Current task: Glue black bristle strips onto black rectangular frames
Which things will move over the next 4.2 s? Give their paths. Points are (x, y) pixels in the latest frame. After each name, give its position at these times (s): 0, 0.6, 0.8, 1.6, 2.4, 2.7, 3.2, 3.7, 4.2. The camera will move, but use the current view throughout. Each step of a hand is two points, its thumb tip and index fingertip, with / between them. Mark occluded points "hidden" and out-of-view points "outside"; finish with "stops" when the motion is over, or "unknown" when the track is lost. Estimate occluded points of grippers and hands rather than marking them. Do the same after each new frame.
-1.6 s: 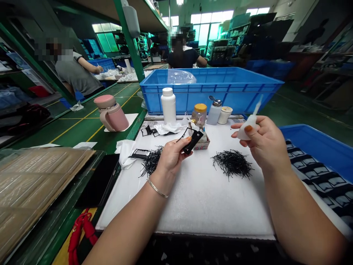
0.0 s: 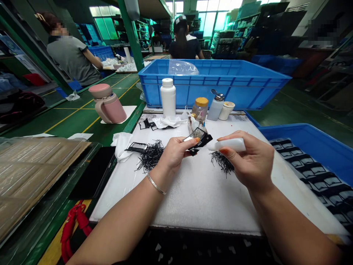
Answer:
white squeeze glue bottle: (228, 145) (228, 145) (228, 145) (228, 146) (241, 141) (241, 141) (240, 143) (231, 145) (236, 143)
right hand: (217, 147)/(220, 144) (218, 147)/(220, 145) (217, 147)/(220, 145) (218, 148)/(220, 145) (229, 141)/(231, 140) (228, 142)/(231, 140) (227, 143)/(228, 141) (221, 146)/(222, 145) (225, 144)/(226, 142)

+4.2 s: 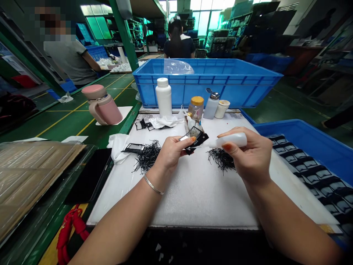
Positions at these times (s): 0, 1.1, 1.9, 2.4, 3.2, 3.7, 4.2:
white squeeze glue bottle: (231, 141) hidden (242, 131) hidden hidden hidden hidden
black rectangular frame: (196, 138) hidden (175, 129) (183, 131) (187, 133) (188, 133) (182, 130)
thin applicator stick: hidden hidden (189, 119) (201, 128) (210, 125) (211, 125) (221, 115)
right hand: (220, 142)/(221, 140) (250, 122)/(260, 117) (196, 118)/(196, 122) (213, 117)/(209, 121) (224, 114)/(220, 119) (226, 113)/(221, 118) (242, 102)/(237, 108)

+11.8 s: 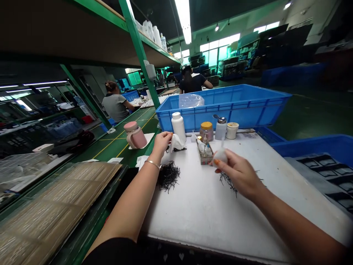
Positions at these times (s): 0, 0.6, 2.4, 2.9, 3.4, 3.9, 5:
white squeeze glue bottle: (220, 157) (202, 168) (245, 145) (247, 154) stops
black rectangular frame: hidden (155, 166) hidden (154, 167) (165, 155) (230, 161) (238, 160)
crumpled white tissue: (176, 143) (189, 165) (178, 135) (180, 143) stops
left hand: (174, 134)/(174, 137) (190, 158)/(189, 151) (173, 128)/(172, 128) (150, 176)/(158, 165) (165, 166)/(168, 152) (234, 174)/(231, 151) (218, 167)/(215, 155)
right hand: (215, 159)/(215, 162) (197, 170)/(195, 170) (240, 149)/(239, 144) (244, 150)/(254, 140) unknown

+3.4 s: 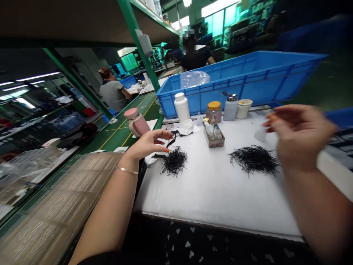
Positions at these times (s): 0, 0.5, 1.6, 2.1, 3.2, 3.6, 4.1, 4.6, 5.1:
black rectangular frame: (170, 140) (249, 141) (255, 140) (228, 143) (235, 142) (232, 143) (227, 145) (225, 147) (228, 148)
left hand: (171, 151)/(173, 137) (253, 155)/(249, 130) (231, 149)/(227, 136) (231, 149)/(227, 146) (225, 144)/(220, 142) (229, 149)/(226, 148) (224, 147)/(224, 146) (225, 147)/(227, 149) (226, 148)/(228, 150)

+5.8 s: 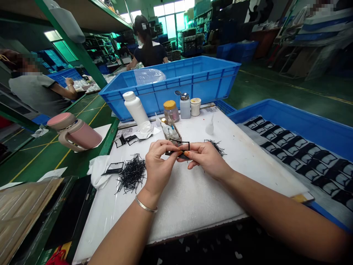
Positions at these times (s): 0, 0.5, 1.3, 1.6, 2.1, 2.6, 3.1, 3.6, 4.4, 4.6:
black rectangular frame: (179, 149) (179, 149) (178, 151) (178, 152) (177, 151) (178, 152) (177, 158) stops
left hand: (179, 150)/(179, 149) (181, 151)/(174, 137) (179, 151)/(174, 140) (180, 151)/(175, 141) (180, 151)/(175, 142) (181, 151)/(177, 143) (143, 158)/(144, 159) (143, 164)/(147, 164) (142, 160)/(144, 160) (143, 166)/(146, 166)
right hand: (182, 153)/(175, 149) (183, 152)/(176, 149) (184, 156)/(175, 151) (186, 155)/(174, 151) (183, 154)/(176, 150) (182, 153)/(177, 153) (181, 158)/(177, 156) stops

